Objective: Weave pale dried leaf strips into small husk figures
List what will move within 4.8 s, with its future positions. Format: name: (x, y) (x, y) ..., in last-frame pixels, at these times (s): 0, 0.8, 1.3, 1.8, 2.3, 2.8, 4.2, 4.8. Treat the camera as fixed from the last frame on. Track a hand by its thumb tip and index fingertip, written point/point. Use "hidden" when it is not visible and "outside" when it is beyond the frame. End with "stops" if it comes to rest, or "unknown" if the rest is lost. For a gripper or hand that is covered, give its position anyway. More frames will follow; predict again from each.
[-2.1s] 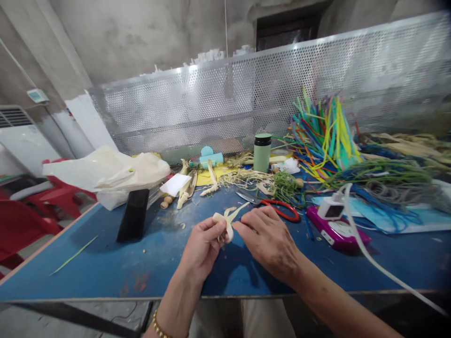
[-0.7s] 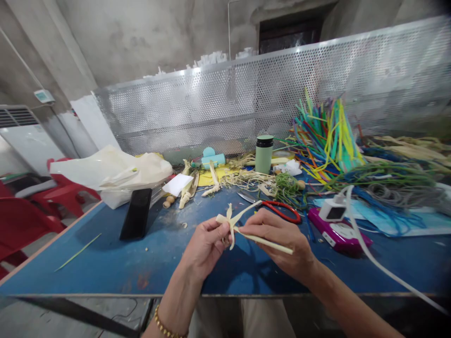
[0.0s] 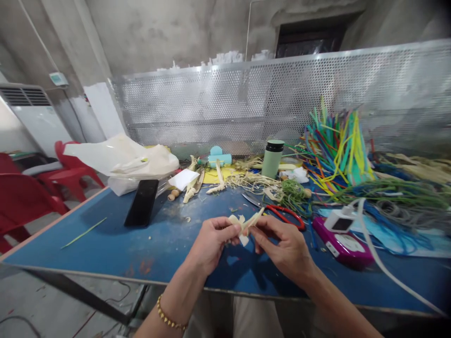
left hand: (245, 227)/(242, 233) (245, 228)/(240, 234) (246, 228)/(243, 233) (249, 233)/(246, 241) (252, 239)/(248, 244) (253, 238)/(249, 242) (249, 235)/(246, 235) (250, 237)/(245, 239)
right hand: (249, 230)/(250, 235) (262, 213)/(259, 220) (260, 221)/(257, 225) (249, 223)/(250, 227) (250, 224)/(253, 231) (248, 224)/(250, 230) (249, 231)/(251, 237) (271, 222)/(277, 237)

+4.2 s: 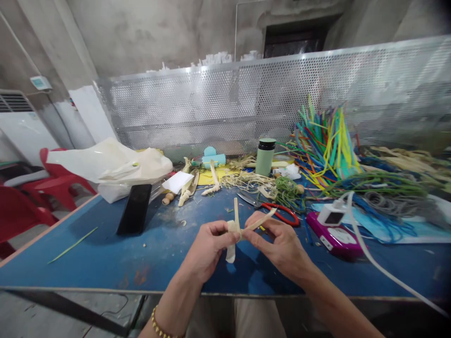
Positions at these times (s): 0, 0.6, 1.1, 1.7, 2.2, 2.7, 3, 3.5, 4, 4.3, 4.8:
pale woven leaf-strip figure: (235, 232) (236, 234) (238, 239) (237, 236) (240, 237) (241, 239) (242, 239) (243, 241) (242, 246) (241, 237) (239, 236)
left hand: (245, 235)/(242, 235) (246, 237)/(241, 239) (247, 242)/(244, 243) (250, 243)/(244, 242) (251, 241)/(247, 242) (254, 248)/(248, 248) (254, 247)/(244, 249) (255, 250)/(246, 252) (258, 255)/(249, 258) (249, 244)/(244, 242) (248, 244)/(243, 240)
right hand: (244, 230)/(247, 236) (266, 220)/(272, 235) (262, 237)/(266, 251) (244, 238)/(240, 244) (252, 229)/(250, 239) (252, 234)/(254, 242) (248, 235)/(248, 243) (255, 236)/(251, 245) (251, 240)/(245, 243) (254, 219)/(259, 232) (241, 218)/(252, 235)

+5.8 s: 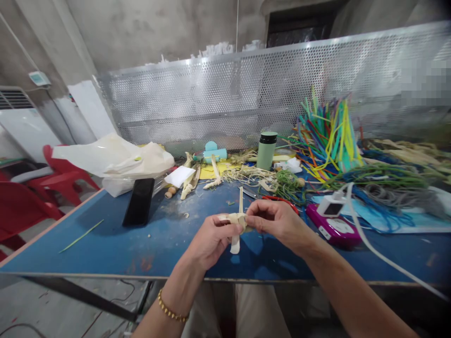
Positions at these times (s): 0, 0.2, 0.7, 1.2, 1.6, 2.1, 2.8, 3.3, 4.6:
pale woven leaf-strip figure: (238, 222) (237, 219) (238, 219) (239, 217) (238, 220) (240, 227) (242, 231) (242, 233) (239, 219)
left hand: (248, 227)/(247, 221) (246, 225)/(245, 219) (247, 226)/(244, 222) (246, 226)/(243, 221) (246, 226)/(240, 225) (254, 235)/(243, 236) (255, 239)/(245, 246) (257, 242)/(249, 244) (241, 220)/(241, 229)
right hand: (243, 220)/(249, 222) (243, 219)/(248, 220) (242, 222)/(241, 218) (249, 219)/(247, 207) (250, 221)/(242, 216) (248, 221)/(251, 230) (251, 225)/(249, 232) (249, 228)/(251, 233) (240, 232)/(246, 243)

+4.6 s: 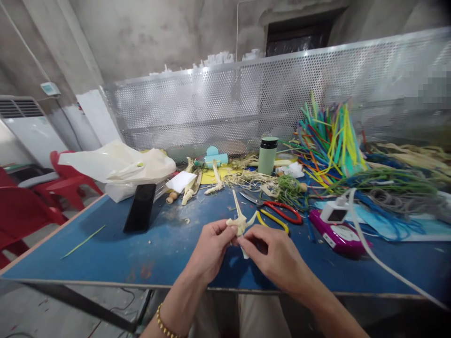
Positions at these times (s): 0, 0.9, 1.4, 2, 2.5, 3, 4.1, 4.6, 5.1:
pale woven leaf-strip figure: (240, 225) (235, 224) (235, 222) (237, 222) (238, 222) (235, 222) (241, 234) (237, 230) (231, 225)
left hand: (242, 226)/(242, 236) (235, 223)/(237, 232) (234, 221)/(236, 230) (240, 223)/(239, 225) (241, 224)/(238, 225) (236, 222)/(235, 227) (242, 232)/(245, 240) (236, 230)/(239, 241) (236, 228)/(233, 236)
right hand: (241, 239)/(248, 251) (246, 240)/(255, 254) (247, 232)/(249, 245) (237, 242)/(235, 252) (240, 245)/(236, 251) (240, 251)/(238, 260) (240, 221)/(252, 233) (238, 213)/(250, 226) (234, 228)/(237, 238)

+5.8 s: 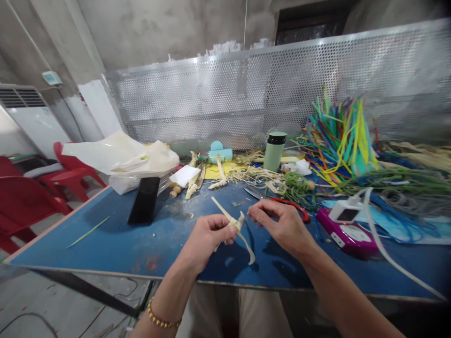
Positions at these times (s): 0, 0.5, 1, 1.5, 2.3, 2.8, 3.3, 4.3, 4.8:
pale woven leaf-strip figure: (237, 225) (246, 234) (249, 241) (241, 231) (234, 229) (235, 226) (244, 234) (232, 216) (235, 217)
left hand: (241, 228)/(238, 236) (248, 227)/(245, 235) (255, 243)/(248, 249) (242, 226)/(238, 235) (241, 232)/(233, 233) (239, 224)/(237, 230) (247, 233)/(243, 242) (237, 217)/(229, 216) (241, 222)/(232, 221)
right hand: (247, 210)/(249, 221) (239, 221)/(250, 228) (240, 221)/(251, 230) (243, 217)/(247, 234) (241, 226)/(244, 234) (243, 221)/(246, 230) (241, 223)/(249, 232) (241, 238)/(239, 245) (239, 243)/(243, 256)

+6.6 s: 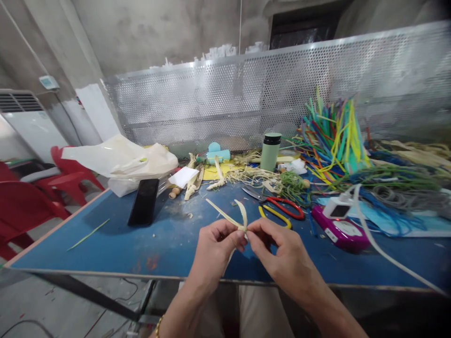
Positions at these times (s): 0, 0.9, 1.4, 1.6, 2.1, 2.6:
pale woven leaf-strip figure: (243, 229) (246, 231) (245, 236) (245, 237) (245, 239) (245, 244)
left hand: (248, 230)/(245, 240) (248, 236)/(250, 240) (252, 236)/(252, 239) (251, 239)/(251, 241) (252, 240)/(251, 245) (256, 250)/(251, 255)
right hand: (250, 234)/(248, 244) (248, 227)/(249, 232) (248, 226)/(254, 240) (249, 225)/(256, 241) (250, 224)/(254, 238) (244, 225)/(246, 234)

